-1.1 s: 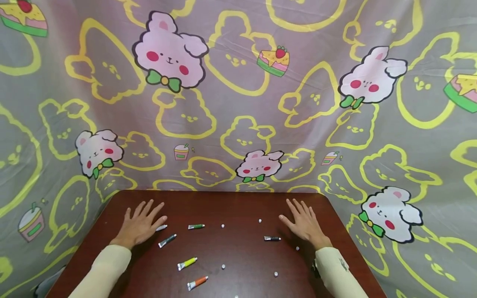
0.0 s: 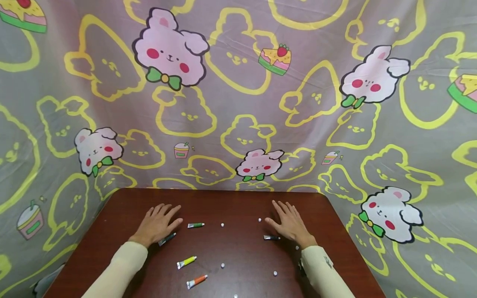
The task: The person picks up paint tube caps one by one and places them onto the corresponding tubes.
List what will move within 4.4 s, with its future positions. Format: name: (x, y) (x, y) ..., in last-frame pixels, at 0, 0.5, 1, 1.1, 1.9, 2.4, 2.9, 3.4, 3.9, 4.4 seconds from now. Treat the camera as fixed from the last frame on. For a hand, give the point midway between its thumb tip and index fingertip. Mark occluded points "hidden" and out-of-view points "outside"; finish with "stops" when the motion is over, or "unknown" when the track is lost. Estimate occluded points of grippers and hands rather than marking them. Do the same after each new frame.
left hand: (179, 215) (184, 216) (192, 220) (192, 221) (194, 224) (195, 226) stops
right hand: (270, 211) (264, 212) (261, 213) (260, 213) (257, 219) (259, 223) stops

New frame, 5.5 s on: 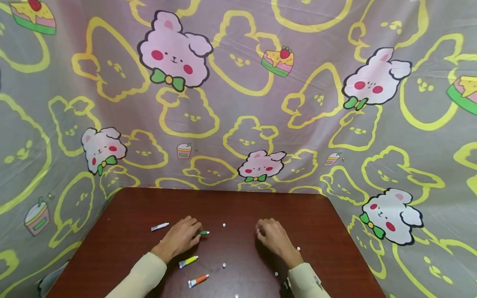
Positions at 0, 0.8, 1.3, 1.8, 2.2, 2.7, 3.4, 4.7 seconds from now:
green paint tube: (203, 233) (207, 237) (210, 239) (213, 242) (215, 243) (219, 245) (222, 250) (224, 250)
small white tube cap: hidden (252, 235) (248, 238) (245, 240) (243, 242) (240, 245) (234, 249) (231, 249)
left hand: (198, 235) (203, 240) (207, 241) (208, 243) (210, 244) (214, 247) (218, 251) (221, 253)
right hand: (258, 232) (252, 237) (248, 240) (244, 241) (243, 244) (239, 247) (233, 251) (229, 251)

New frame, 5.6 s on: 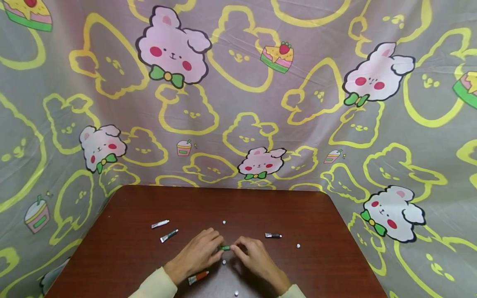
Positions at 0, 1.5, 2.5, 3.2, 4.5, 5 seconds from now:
left hand: (222, 250) (224, 252) (227, 246) (226, 243) (230, 242) (244, 238)
right hand: (231, 250) (232, 252) (242, 246) (259, 244) (281, 243) (288, 242)

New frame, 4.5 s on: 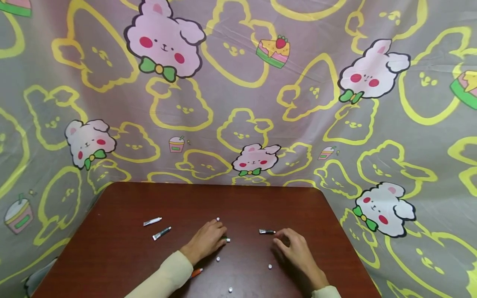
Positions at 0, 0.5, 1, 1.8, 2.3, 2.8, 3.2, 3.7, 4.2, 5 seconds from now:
left hand: (225, 240) (238, 236) (249, 230) (257, 229) (259, 230) (263, 231) stops
right hand: (275, 240) (282, 239) (288, 239) (293, 240) (294, 243) (293, 243) (290, 243) (290, 243) (290, 244) (294, 246)

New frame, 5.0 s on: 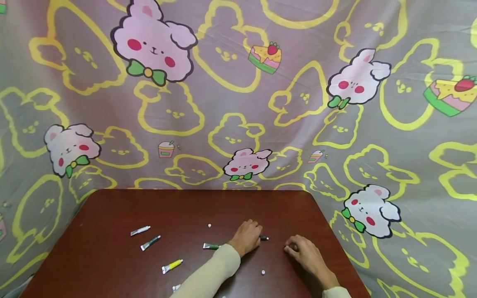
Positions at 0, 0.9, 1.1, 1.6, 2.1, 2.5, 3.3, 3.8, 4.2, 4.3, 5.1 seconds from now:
black paint tube: (264, 238) (262, 239) (262, 239) (261, 240) (260, 242) (258, 247) (257, 255) (259, 261) (259, 264) stops
small white tube cap: (287, 247) (287, 248) (286, 248) (283, 248) (281, 250) (279, 250) (273, 254) (270, 261) stops
left hand: (258, 238) (257, 240) (256, 240) (256, 242) (255, 244) (253, 248) (252, 255) (255, 263) stops
right hand: (286, 250) (286, 250) (284, 251) (281, 251) (280, 252) (277, 253) (272, 258) (269, 264) stops

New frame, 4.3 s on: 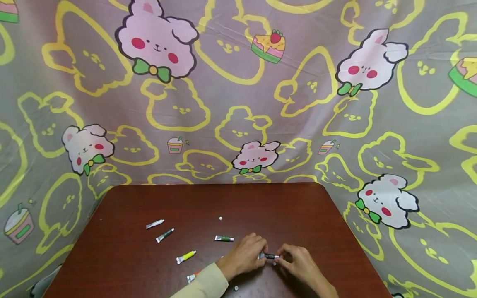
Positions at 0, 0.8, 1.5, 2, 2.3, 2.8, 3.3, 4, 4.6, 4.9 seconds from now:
black paint tube: (269, 257) (269, 257) (269, 257) (270, 255) (270, 255) (271, 255) (270, 257) (258, 256) (255, 258) (254, 259)
small white tube cap: (277, 257) (277, 257) (277, 257) (278, 256) (279, 255) (279, 255) (278, 258) (266, 255) (262, 258) (261, 260)
left hand: (264, 257) (266, 258) (267, 257) (267, 256) (267, 256) (268, 256) (267, 258) (256, 257) (251, 259) (250, 260)

